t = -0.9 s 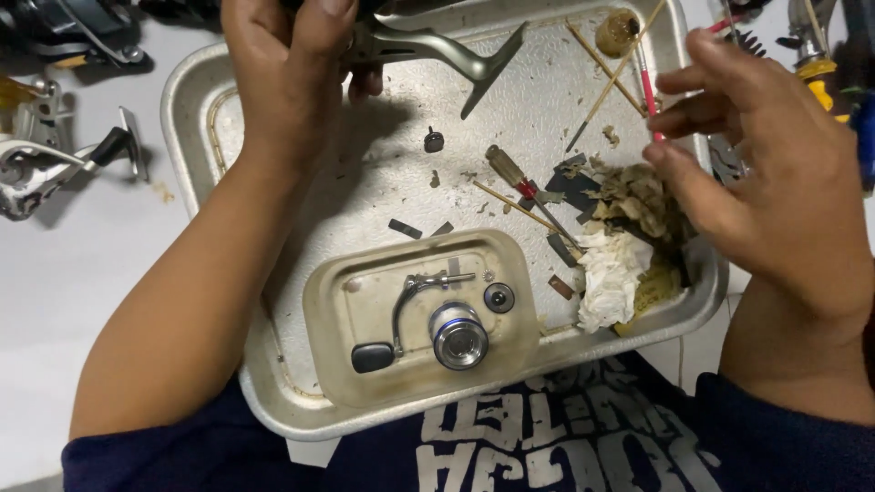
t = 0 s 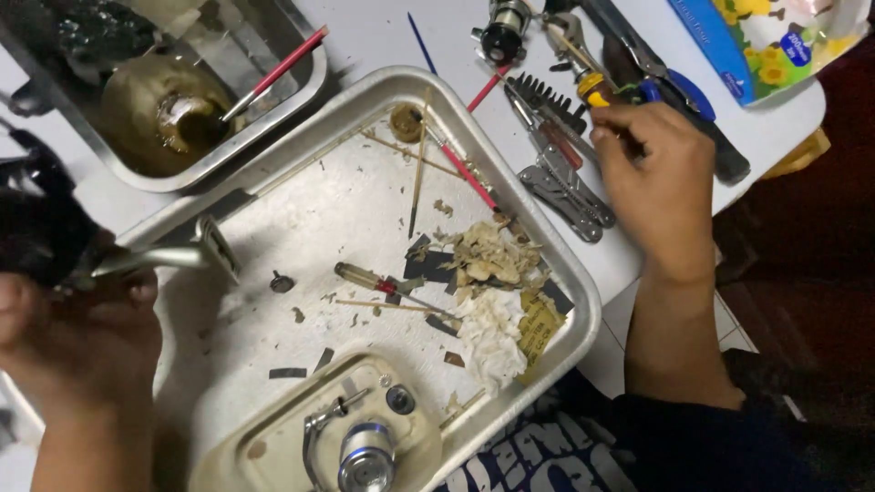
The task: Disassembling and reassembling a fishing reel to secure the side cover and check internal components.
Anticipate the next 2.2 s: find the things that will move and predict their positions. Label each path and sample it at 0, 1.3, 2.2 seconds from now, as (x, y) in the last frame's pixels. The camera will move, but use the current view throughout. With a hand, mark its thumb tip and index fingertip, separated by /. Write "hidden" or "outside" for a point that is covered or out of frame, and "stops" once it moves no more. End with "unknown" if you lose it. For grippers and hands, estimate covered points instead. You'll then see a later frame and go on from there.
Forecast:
black spinning fishing reel with silver foot: (48, 232) (130, 207) (160, 220)
metal wrench: hidden (604, 31) (304, 157)
left hand: (30, 289)/(63, 238) (134, 252)/(128, 190) (237, 271)/(126, 197)
right hand: (600, 131)/(592, 111) (628, 78)/(616, 51) (372, 185)/(289, 143)

